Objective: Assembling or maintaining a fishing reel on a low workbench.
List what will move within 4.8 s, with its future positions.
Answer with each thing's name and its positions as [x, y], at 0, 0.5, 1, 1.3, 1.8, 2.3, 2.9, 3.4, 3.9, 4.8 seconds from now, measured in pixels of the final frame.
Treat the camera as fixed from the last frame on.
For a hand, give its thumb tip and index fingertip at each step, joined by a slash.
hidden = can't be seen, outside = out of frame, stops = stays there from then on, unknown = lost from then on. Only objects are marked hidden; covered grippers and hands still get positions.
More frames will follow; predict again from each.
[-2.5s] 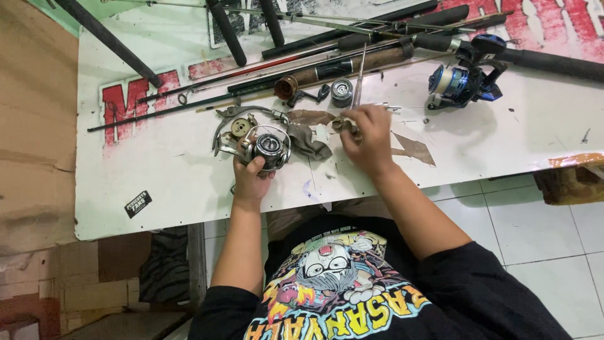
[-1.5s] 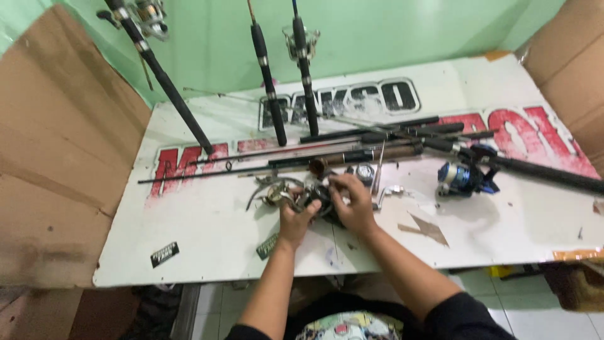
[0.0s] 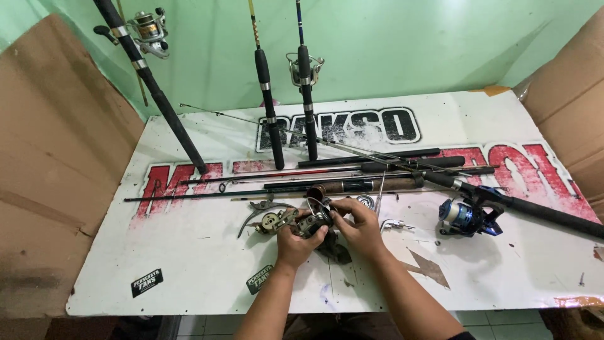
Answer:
right hand: [333, 215]/[333, 204] [334, 215]/[335, 204] [335, 215]/[335, 204] [335, 219]/[332, 208] [332, 222]/[329, 212] [335, 220]/[331, 213] [335, 223]/[330, 215] [333, 221]/[333, 218] [333, 222]/[337, 220] [336, 225]/[327, 213]

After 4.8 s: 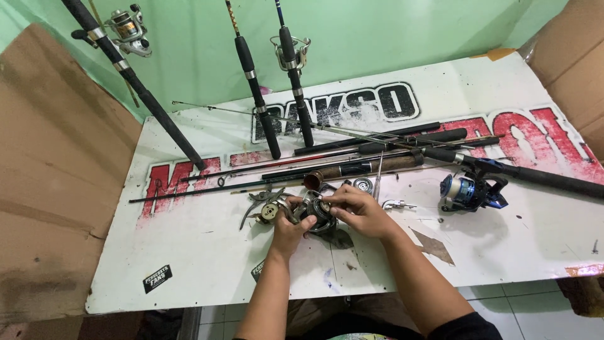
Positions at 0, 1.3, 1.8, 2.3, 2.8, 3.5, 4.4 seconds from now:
small round drag knob: [325, 206] [330, 221] stops
left hand: [312, 217]/[304, 203] [323, 233]/[310, 212] [321, 232]/[311, 213] stops
right hand: [333, 211]/[323, 200] [338, 223]/[333, 215] [337, 224]/[331, 216] stops

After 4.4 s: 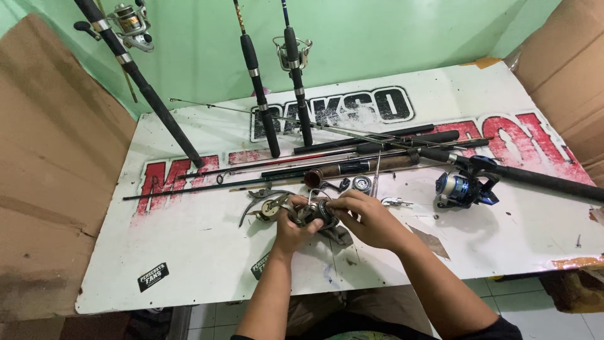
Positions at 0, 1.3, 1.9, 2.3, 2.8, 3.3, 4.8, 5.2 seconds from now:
silver spinning reel: [313, 213] [314, 213] [314, 214] [314, 214] [311, 212] [314, 206] [303, 203] [305, 206]
small round drag knob: [327, 210] [329, 210] [330, 209] [330, 211] [326, 207] [339, 201] [331, 198] [334, 204]
left hand: [319, 223]/[308, 205] [321, 224]/[310, 207] [320, 224]/[309, 205] [318, 224]/[308, 206] [316, 221]/[306, 203] [313, 216]/[306, 196] [306, 211]/[291, 190] [309, 214]/[294, 194]
right hand: [337, 215]/[330, 205] [336, 215]/[330, 206] [332, 213]/[329, 204] [335, 216]/[329, 205] [334, 215]/[326, 204] [343, 202]/[341, 194] [335, 202]/[335, 192] [340, 210]/[338, 199]

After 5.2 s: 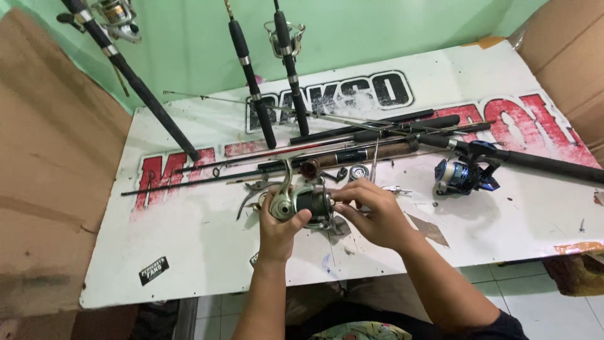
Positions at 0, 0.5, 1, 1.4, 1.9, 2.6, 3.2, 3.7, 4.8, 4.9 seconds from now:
silver spinning reel: [302, 203] [302, 207] [301, 207] [302, 208] [300, 207] [303, 210] [306, 210] [306, 213] [309, 190] [309, 191]
small round drag knob: [331, 202] [331, 204] [329, 203] [332, 203] [329, 204] [330, 205] [334, 205] [334, 206] [313, 176] [313, 177]
left hand: [306, 211]/[291, 190] [307, 214]/[297, 193] [302, 213]/[294, 192] [306, 216]/[296, 193] [303, 215]/[294, 193] [306, 218]/[294, 195] [312, 222]/[297, 196] [313, 225]/[296, 198] [301, 211]/[299, 194] [307, 214]/[301, 196]

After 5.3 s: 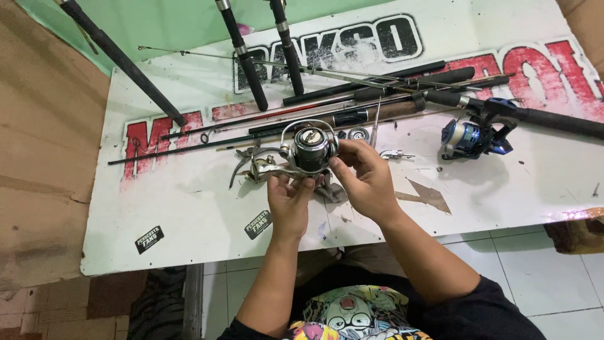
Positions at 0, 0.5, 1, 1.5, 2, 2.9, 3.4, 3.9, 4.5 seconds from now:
silver spinning reel: [307, 153] [295, 144] [305, 157] [306, 162] [315, 179] [280, 159] [281, 159] [295, 158] [304, 158]
small round drag knob: [311, 137] [296, 128] [309, 147] [313, 153] [303, 149] [287, 143] hidden hidden hidden
left hand: [310, 178]/[295, 165] [302, 169]/[288, 158] [308, 179]/[293, 162] [309, 187]/[291, 161] [321, 197]/[302, 175] [270, 173]/[267, 160] [272, 166]/[265, 161] [310, 168]/[292, 155] [322, 166]/[302, 156]
right hand: [332, 162]/[331, 145] [302, 233]/[296, 226] [336, 166]/[342, 133] [330, 176]/[326, 143] [326, 183]/[311, 162] [331, 165]/[328, 159] [335, 169]/[341, 170] [339, 175]/[344, 172] [332, 171]/[338, 170]

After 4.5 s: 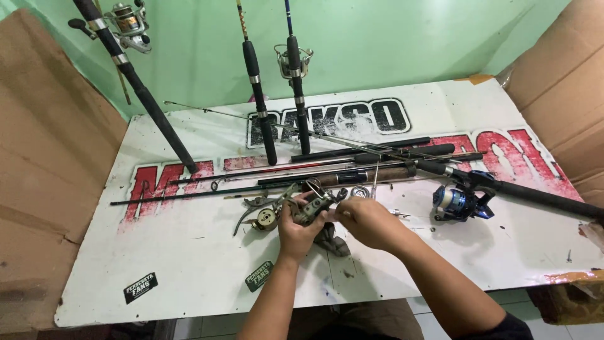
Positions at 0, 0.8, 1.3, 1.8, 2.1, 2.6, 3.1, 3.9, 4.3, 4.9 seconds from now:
silver spinning reel: [309, 205] [312, 206] [321, 220] [309, 208] [308, 204] [316, 216] [320, 219] [311, 206] [311, 206] [318, 215]
small round drag knob: hidden hidden [337, 220] [320, 202] [323, 205] [329, 211] [335, 217] hidden hidden hidden
left hand: [325, 213]/[307, 203] [326, 216]/[314, 201] [314, 225]/[315, 210] [301, 212]/[302, 199] [305, 206]/[303, 196] [322, 219]/[315, 207] [312, 223]/[313, 205] [313, 208]/[306, 197] [319, 213]/[310, 200] [323, 220]/[315, 203]
right hand: [335, 217]/[340, 217] [334, 210]/[329, 203] [332, 205]/[336, 199] [334, 215]/[332, 208] [333, 218]/[331, 212] [334, 215]/[333, 208] [338, 208]/[334, 199] [331, 217]/[332, 213] [339, 213]/[331, 205] [337, 205]/[335, 197]

